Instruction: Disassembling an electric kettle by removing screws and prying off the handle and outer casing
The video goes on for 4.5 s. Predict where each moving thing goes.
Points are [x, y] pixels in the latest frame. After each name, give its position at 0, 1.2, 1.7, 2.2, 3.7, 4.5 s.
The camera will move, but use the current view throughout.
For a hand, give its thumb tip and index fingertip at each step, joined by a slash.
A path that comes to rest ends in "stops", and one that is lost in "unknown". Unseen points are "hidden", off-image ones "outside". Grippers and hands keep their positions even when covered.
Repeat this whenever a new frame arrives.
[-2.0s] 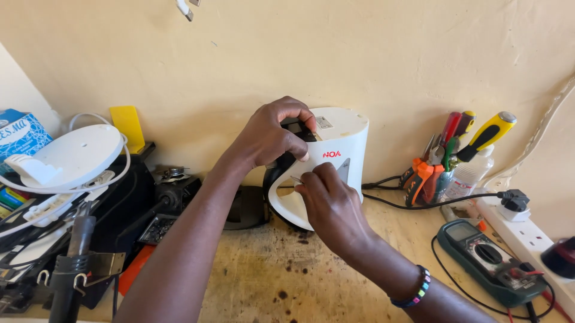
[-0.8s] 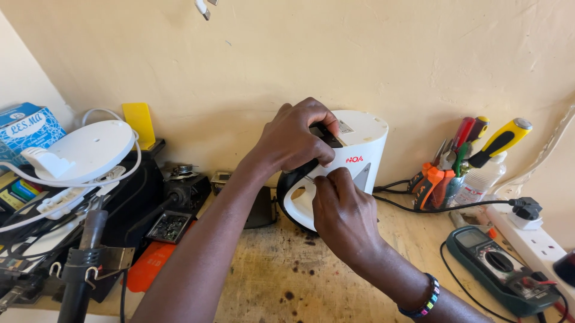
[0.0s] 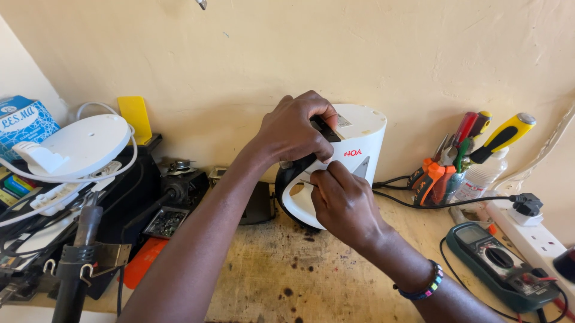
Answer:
white electric kettle body: [341, 163] [400, 205] [400, 205] [391, 202] [357, 211] [344, 181]
black plastic handle cover: [290, 170] [284, 198] [272, 195] [254, 197] [216, 208] [216, 208]
thin metal tweezers: [307, 182] [360, 158] [411, 154] [468, 150] [449, 156] [382, 97]
left hand: [326, 161]/[332, 133] [332, 147]/[323, 138] [255, 125]/[265, 126] [214, 136]/[248, 128] [252, 152]/[251, 141] [379, 195]/[343, 102]
right hand: [325, 181]/[315, 183] [357, 157]/[356, 147] [411, 149]/[421, 148] [433, 160]/[441, 155] [421, 159]/[427, 167] [358, 116]/[357, 111]

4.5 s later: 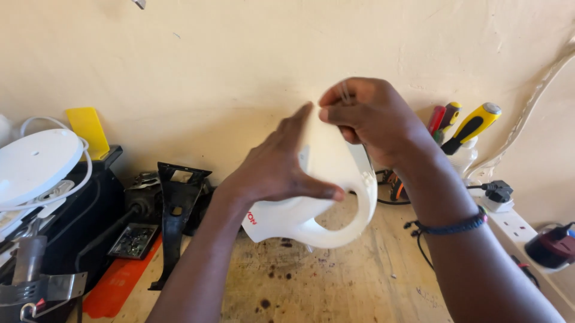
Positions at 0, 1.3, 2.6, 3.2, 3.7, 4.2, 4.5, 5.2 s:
white electric kettle body: [314, 184] [300, 195] [290, 192] [293, 185] [292, 189] [297, 197] stops
left hand: [347, 198]/[308, 101] [262, 139]/[301, 145] [240, 137]/[288, 148] [239, 124]/[294, 151] [246, 128]/[295, 156] [257, 136]/[300, 156] [256, 138]/[296, 152] [258, 142]/[296, 151]
right hand: [322, 115]/[322, 109] [333, 154]/[316, 157] [326, 161]/[305, 163] [326, 162]/[305, 175] [323, 162]/[305, 178] [325, 163]/[308, 173] stops

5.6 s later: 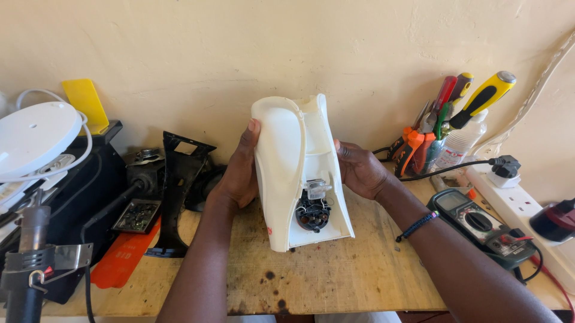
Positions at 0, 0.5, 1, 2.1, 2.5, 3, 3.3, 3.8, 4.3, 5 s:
white electric kettle body: [300, 173] [299, 173] [282, 172] [297, 149] [296, 162] [300, 136] [285, 122] [250, 117] [273, 154] [273, 169]
left hand: [257, 113]/[295, 125] [258, 112]/[296, 124] [241, 123]/[263, 111] [285, 128]/[249, 78] [217, 93]/[241, 86] [227, 102]/[261, 91] [250, 126]/[262, 102] [207, 120]/[244, 98] [249, 125]/[259, 123] [204, 129]/[206, 136]
right hand: [330, 140]/[312, 150] [328, 141]/[311, 148] [373, 161]/[371, 162] [331, 149]/[335, 98] [335, 149]/[325, 102] [345, 118]/[337, 73] [310, 107]/[323, 55] [346, 99]/[314, 100] [321, 154]/[302, 132] [328, 145]/[298, 176]

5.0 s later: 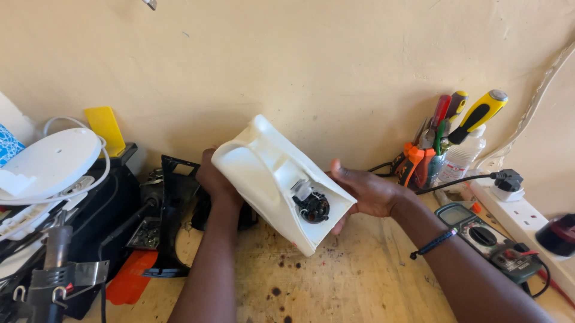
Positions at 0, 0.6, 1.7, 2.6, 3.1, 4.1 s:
white electric kettle body: [280, 184] [235, 223] [268, 214] [272, 179] [272, 179] [284, 191]
left hand: [215, 147]/[217, 153] [204, 151]/[220, 148] [187, 140]/[206, 142] [217, 135]/[245, 148] [216, 137]/[243, 147] [220, 141]/[240, 156]
right hand: [332, 161]/[304, 191] [317, 209]/[298, 178] [321, 155]/[305, 187] [336, 146]/[319, 163] [338, 150]/[325, 165] [336, 156]/[327, 170]

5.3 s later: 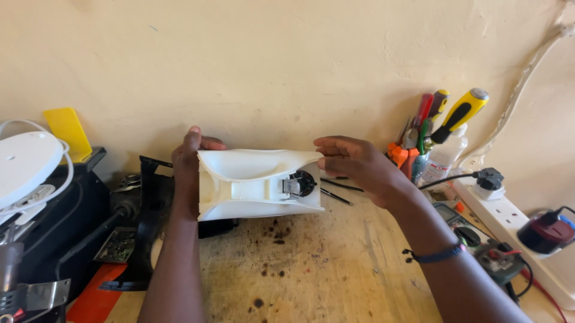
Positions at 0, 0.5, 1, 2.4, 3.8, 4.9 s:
white electric kettle body: [259, 184] [258, 184] [259, 185] [258, 185] [249, 158] [222, 180]
left hand: [198, 131]/[225, 151] [200, 130]/[226, 149] [201, 131]/[226, 149] [199, 133]/[225, 151] [149, 130]/[186, 137] [145, 158]/[153, 160]
right hand: [317, 161]/[317, 141] [290, 193]/[291, 154] [291, 192]/[290, 153] [302, 209]/[302, 166] [302, 187]/[311, 139] [270, 228]/[271, 169]

